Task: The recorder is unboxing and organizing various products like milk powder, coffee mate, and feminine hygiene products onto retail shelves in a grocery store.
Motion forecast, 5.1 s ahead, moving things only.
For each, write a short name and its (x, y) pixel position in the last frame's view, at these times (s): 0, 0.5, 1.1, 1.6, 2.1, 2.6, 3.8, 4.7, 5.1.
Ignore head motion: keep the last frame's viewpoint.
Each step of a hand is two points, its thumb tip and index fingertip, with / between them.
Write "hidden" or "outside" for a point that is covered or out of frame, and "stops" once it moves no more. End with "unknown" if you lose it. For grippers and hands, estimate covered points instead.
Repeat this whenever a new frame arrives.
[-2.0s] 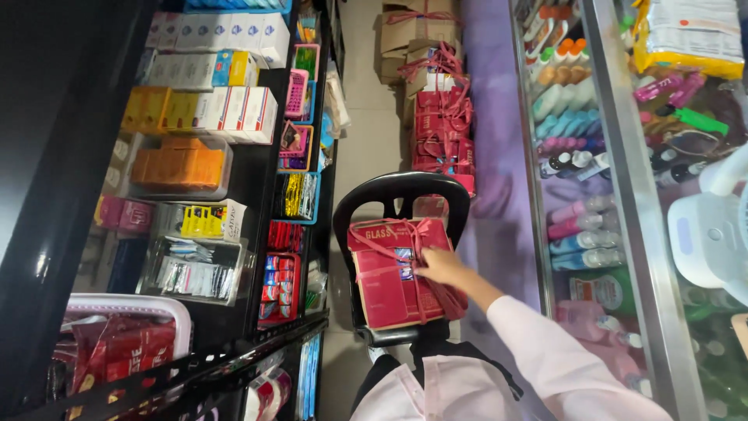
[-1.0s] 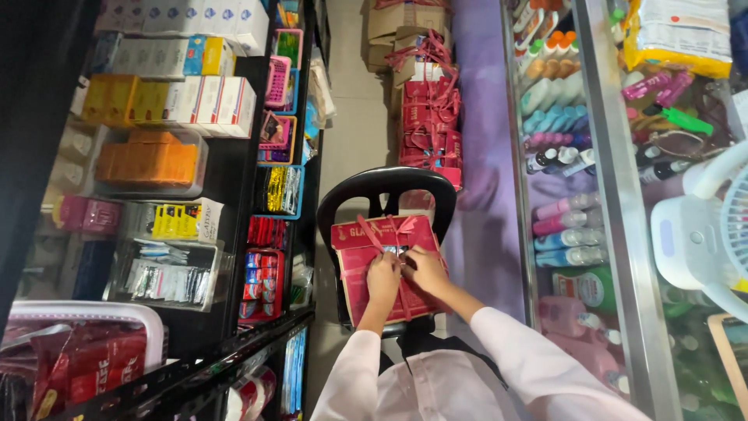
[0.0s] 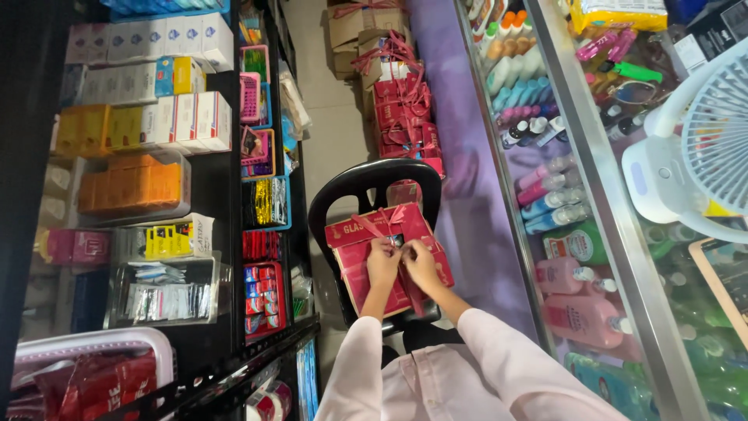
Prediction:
red cardboard box: (387, 260) (387, 260) (387, 260) (387, 260) (387, 260) (382, 286) (384, 318) (391, 294) (387, 283)
red plastic twine: (397, 247) (391, 247) (398, 195) (404, 267) (451, 250) (451, 223) stops
left hand: (397, 248)/(386, 239) (385, 254)/(379, 238) (396, 267)/(391, 255) (406, 271)/(396, 268) (322, 319)/(314, 313) (394, 310)/(360, 287) (387, 372)/(355, 335) (373, 363)/(357, 334) (376, 350)/(350, 319)
right hand: (402, 253)/(404, 246) (391, 261)/(394, 251) (434, 147)/(431, 134) (410, 275)/(406, 263) (469, 232)/(486, 237) (407, 305)/(405, 270) (429, 282)/(436, 268) (405, 238)/(404, 219) (410, 229)/(408, 223)

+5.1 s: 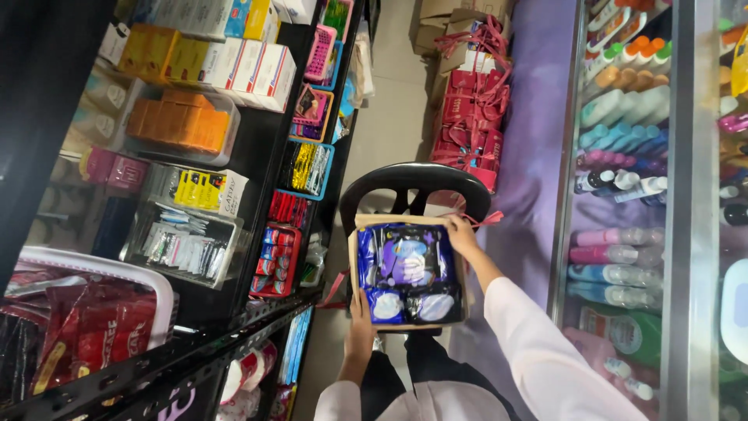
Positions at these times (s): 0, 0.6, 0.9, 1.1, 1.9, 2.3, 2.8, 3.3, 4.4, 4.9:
red cardboard box: (408, 272) (421, 296) (424, 299) (424, 304) (423, 368) (424, 404) outside (390, 418) outside outside
black plastic chair: (416, 207) (417, 223) (420, 228) (420, 231) (412, 296) (411, 332) (386, 353) (374, 342) stops
black and purple sanitary pad pack: (408, 257) (408, 257) (408, 257) (408, 257) (408, 257) (408, 257) (408, 257) (383, 420) outside outside
black and purple sanitary pad pack: (432, 306) (432, 306) (432, 306) (432, 306) (432, 306) (432, 306) (432, 306) (432, 306) (432, 306) outside
left hand: (374, 327)/(359, 290) (388, 339)/(350, 317) (375, 334)/(364, 320) (375, 340)/(367, 325) (373, 414)/(363, 398) outside outside outside outside outside
right hand: (445, 221)/(446, 215) (474, 206)/(490, 192) (478, 210)/(492, 194) (480, 214)/(493, 196) (475, 292)/(485, 254) (474, 332)/(483, 289) (443, 359)/(456, 323) (388, 415)/(405, 384) outside outside

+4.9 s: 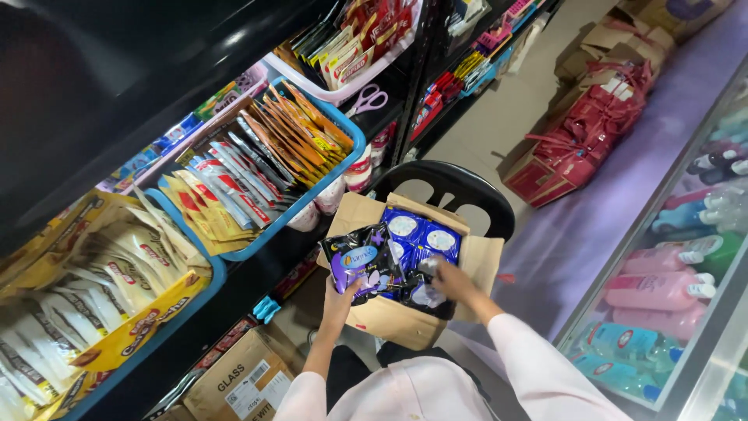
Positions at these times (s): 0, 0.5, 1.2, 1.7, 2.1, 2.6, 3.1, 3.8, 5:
black and purple sanitary pad pack: (361, 261) (367, 258) (369, 254) (370, 254) (370, 255) (363, 251) (354, 276) (36, 400) (374, 255)
black and purple sanitary pad pack: (428, 295) (431, 284) (424, 285) (424, 283) (420, 285) (428, 264) (448, 231) (171, 199) (432, 296)
left hand: (358, 279)/(344, 270) (374, 276)/(338, 267) (378, 278)/(336, 263) (378, 278)/(336, 260) (379, 276)/(335, 261) (374, 274)/(330, 258) (341, 303)/(334, 281) outside (375, 267)/(354, 263)
right hand: (430, 291)/(426, 256) (439, 265)/(440, 263) (426, 282)/(426, 268) (415, 302)/(415, 267) (417, 302)/(413, 258) (443, 268)/(442, 226) (483, 215)/(470, 208) (166, 266)/(115, 59) (459, 284)/(474, 272)

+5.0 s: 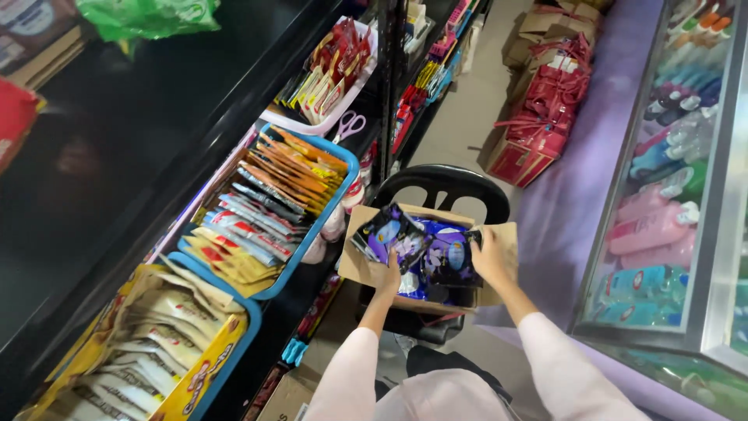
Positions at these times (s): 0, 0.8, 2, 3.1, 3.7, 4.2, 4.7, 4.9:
black and purple sanitary pad pack: (451, 257) (417, 275) hidden hidden hidden hidden hidden hidden
left hand: (394, 247)/(374, 252) (327, 305)/(322, 275) outside outside unknown

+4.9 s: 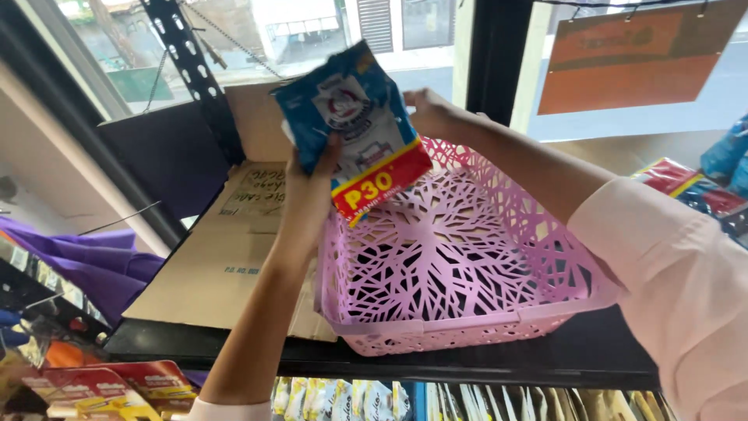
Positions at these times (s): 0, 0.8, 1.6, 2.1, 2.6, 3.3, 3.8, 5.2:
blue Bear Brand milk pouch with P30 label: (354, 131) (360, 156) (383, 164) (382, 160) (351, 133) stops
blue Bear Brand milk pouch with SAVE label: (403, 123) hidden (374, 116) stops
blue Bear Brand milk pouch with SAVE label: (690, 189) (690, 189) (690, 189) (690, 189) (690, 189) outside outside (365, 195)
left hand: (333, 141)/(328, 128) (337, 157)/(327, 142) (367, 177)/(349, 155) (369, 177)/(345, 155) (430, 204)/(412, 162) outside outside/(734, 268) (345, 195)/(325, 176)
right hand: (400, 121)/(392, 112) (392, 93)/(386, 96) (395, 168)/(417, 129) (401, 189)/(430, 139) (639, 153)/(636, 130) outside outside (406, 208)/(410, 171)

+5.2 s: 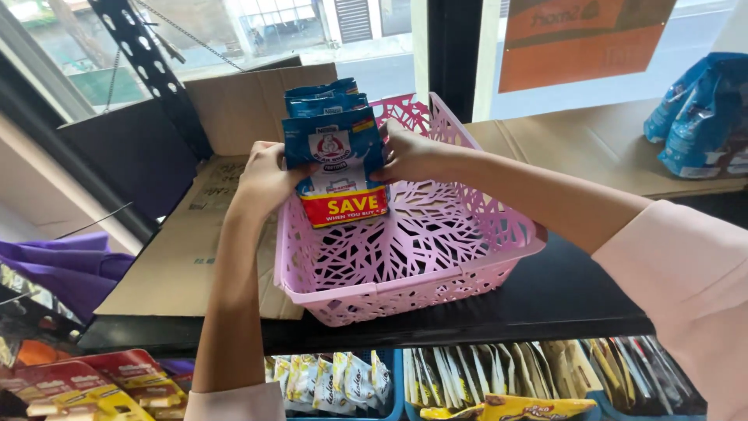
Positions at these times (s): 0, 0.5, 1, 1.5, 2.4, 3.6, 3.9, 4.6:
blue Bear Brand milk pouch with SAVE label: (337, 167) (354, 170) stops
blue and brown Bear Brand choco milk pouch: (715, 117) (715, 117) (715, 117) outside (546, 185) (250, 187) (308, 214) (320, 254)
blue and brown Bear Brand choco milk pouch: (672, 105) (672, 105) (672, 105) (738, 78) (690, 112) (346, 228) (379, 182) (307, 191)
left hand: (317, 168)/(297, 151) (414, 182)/(387, 146) (738, 271)/(717, 228) (731, 185)/(692, 128) (612, 181)/(570, 159) (180, 179)/(160, 158) (254, 204)/(240, 168) (294, 256)/(269, 235)
right hand: (377, 178)/(379, 142) (459, 162)/(448, 141) outside outside (731, 86)/(739, 73) (338, 166)/(336, 168) (373, 176)/(370, 174) (361, 288)/(340, 229)

